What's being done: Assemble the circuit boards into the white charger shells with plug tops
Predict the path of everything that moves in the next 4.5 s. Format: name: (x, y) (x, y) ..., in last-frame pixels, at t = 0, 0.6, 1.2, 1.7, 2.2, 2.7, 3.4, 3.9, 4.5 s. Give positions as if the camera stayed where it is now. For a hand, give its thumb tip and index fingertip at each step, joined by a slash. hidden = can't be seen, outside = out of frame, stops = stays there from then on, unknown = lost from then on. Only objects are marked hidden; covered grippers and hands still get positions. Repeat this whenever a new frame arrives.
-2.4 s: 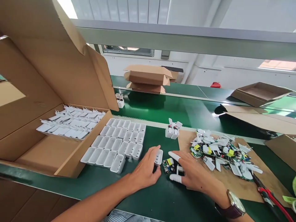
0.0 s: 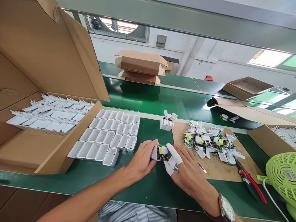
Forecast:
white charger shell: (156, 152) (160, 158) (157, 154) (155, 155) (152, 154) (158, 154) (162, 154) (164, 155) (155, 152)
circuit board with white plug top: (163, 152) (159, 157) (157, 151) (154, 153) (153, 151) (160, 148) (161, 149) (164, 150) (161, 148)
left hand: (153, 157)/(158, 141) (158, 169)/(161, 142) (158, 155)/(152, 135) (159, 157)/(157, 142) (154, 154)/(156, 144) (161, 161)/(153, 137) (166, 166)/(159, 141) (167, 167)/(162, 142) (157, 157)/(158, 140)
right hand: (175, 161)/(167, 145) (169, 162)/(164, 149) (169, 156)/(162, 151) (167, 157)/(162, 151) (166, 158)/(160, 153) (166, 154)/(163, 149) (168, 150)/(159, 154) (167, 150)/(157, 156) (170, 151)/(161, 152)

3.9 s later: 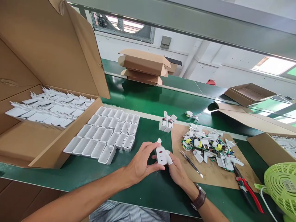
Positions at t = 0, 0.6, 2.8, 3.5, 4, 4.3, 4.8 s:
white charger shell: (161, 156) (152, 153) (157, 125) stops
circuit board with white plug top: (161, 152) (158, 149) (158, 119) stops
white charger shell: (129, 142) (129, 142) (129, 142) (129, 142) (145, 151) (152, 148) (151, 150)
circuit board with white plug top: (190, 115) (190, 115) (177, 102) (158, 149) (162, 150) (165, 150) (162, 151)
left hand: (163, 169)/(159, 143) (153, 158)/(156, 140) unknown
right hand: (165, 152)/(154, 157) (167, 152)/(158, 154) (182, 102)/(175, 101) (170, 152)/(156, 144) (165, 154)/(158, 143) (169, 153)/(163, 141) (172, 160)/(167, 145)

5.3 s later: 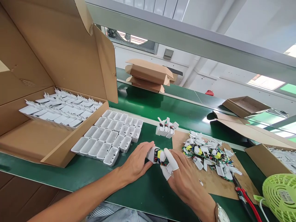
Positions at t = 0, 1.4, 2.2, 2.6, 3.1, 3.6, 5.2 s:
white charger shell: (152, 154) (151, 156) (155, 161) (156, 163) stops
circuit board with white plug top: (159, 155) (158, 156) (160, 161) (159, 164) stops
left hand: (150, 159)/(154, 144) (153, 163)/(155, 144) (155, 171)/(159, 150) (155, 171)/(160, 152) (157, 176)/(160, 154) (156, 171)/(160, 153) (152, 167)/(159, 152)
right hand: (174, 168)/(162, 152) (169, 165)/(162, 146) (163, 165)/(162, 154) (162, 166)/(162, 155) (163, 172)/(162, 157) (163, 174)/(163, 161) (161, 171)/(162, 158)

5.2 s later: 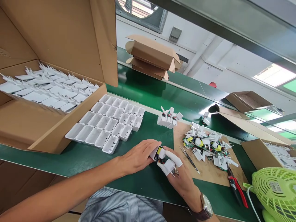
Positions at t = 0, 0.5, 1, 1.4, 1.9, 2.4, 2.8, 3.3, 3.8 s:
circuit board with white plug top: (161, 154) (156, 152) (151, 150) (154, 147) (156, 148) (159, 147) (157, 149) (158, 147) (158, 146)
right hand: (162, 161)/(163, 149) (123, 148)/(122, 137) (161, 156)/(156, 149) (161, 158)/(156, 150) (163, 158)/(159, 149) (163, 156)/(165, 144) (162, 157)/(163, 146) (163, 160)/(159, 149) (165, 159)/(161, 147)

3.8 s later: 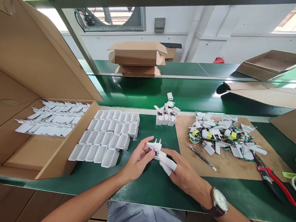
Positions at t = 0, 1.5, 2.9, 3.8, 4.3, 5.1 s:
white charger shell: (157, 154) (155, 156) (160, 159) (155, 153) (161, 152) (159, 154)
circuit board with white plug top: (156, 151) (152, 157) (159, 159) (153, 151) (157, 153) (156, 154)
circuit board with white plug top: (170, 101) (170, 101) (233, 111) (239, 127) stops
left hand: (153, 151)/(154, 138) (156, 164)/(150, 138) (153, 161)/(159, 150) (153, 154)/(152, 145) (157, 163)/(144, 133) (153, 156)/(150, 138)
right hand: (168, 163)/(158, 151) (164, 162)/(154, 156) (249, 120)/(237, 115) (161, 165)/(154, 157) (167, 160)/(159, 152) (165, 161)/(159, 151)

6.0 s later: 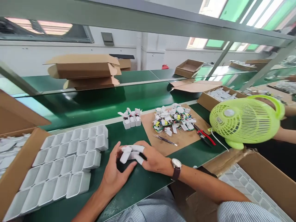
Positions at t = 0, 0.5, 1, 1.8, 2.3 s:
white charger shell: (129, 153) (129, 158) (129, 159) (126, 152) (121, 133)
circuit board with white plug top: (128, 152) (129, 153) (128, 154) (128, 147) (120, 129)
left hand: (133, 160)/(120, 142) (129, 163)/(116, 149) (127, 164)/(116, 149) (126, 158)/(119, 142) (124, 134)/(113, 123)
right hand: (135, 158)/(130, 150) (130, 154)/(125, 153) (129, 155)/(125, 154) (126, 157)/(129, 149) (135, 124)/(137, 112)

